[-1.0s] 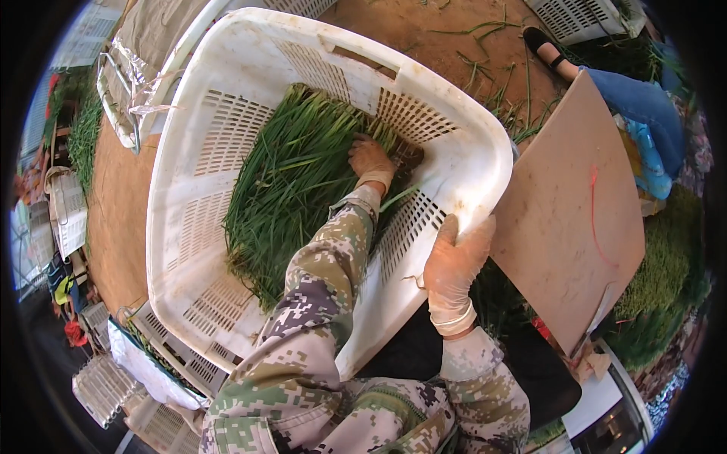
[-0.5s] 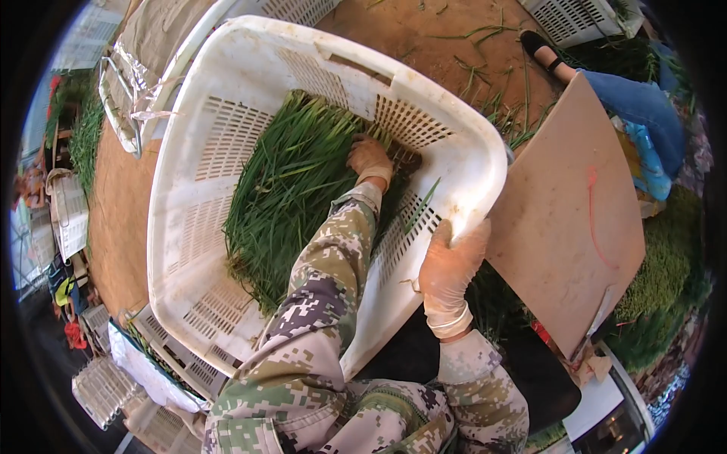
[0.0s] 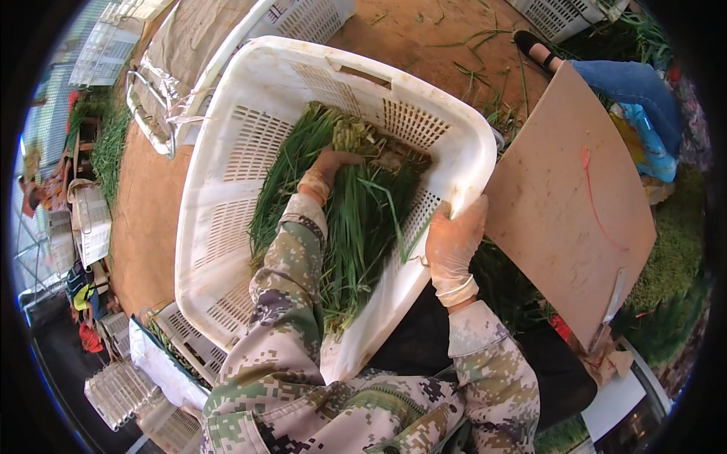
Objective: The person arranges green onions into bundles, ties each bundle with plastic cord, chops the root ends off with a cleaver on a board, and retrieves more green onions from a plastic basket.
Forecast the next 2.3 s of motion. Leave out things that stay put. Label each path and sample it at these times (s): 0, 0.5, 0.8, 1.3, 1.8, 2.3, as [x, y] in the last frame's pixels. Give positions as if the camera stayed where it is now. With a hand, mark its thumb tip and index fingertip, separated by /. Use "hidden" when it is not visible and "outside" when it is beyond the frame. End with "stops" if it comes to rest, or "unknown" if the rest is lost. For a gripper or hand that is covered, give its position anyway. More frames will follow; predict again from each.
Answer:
white plastic basket: [333, 204] [319, 223] [313, 238] [292, 312] outside outside
bunch of green onions: [350, 204] [317, 221] [250, 261] [162, 395] outside [494, 414]
left hand: [360, 157]/[355, 146] [296, 182]/[318, 149] [196, 228]/[205, 173] [76, 378]/[52, 305] outside outside/[476, 444]
right hand: [448, 205]/[467, 197] [448, 204]/[467, 200] [448, 202]/[468, 198] [439, 307]/[461, 258] outside [597, 389]/[596, 363]

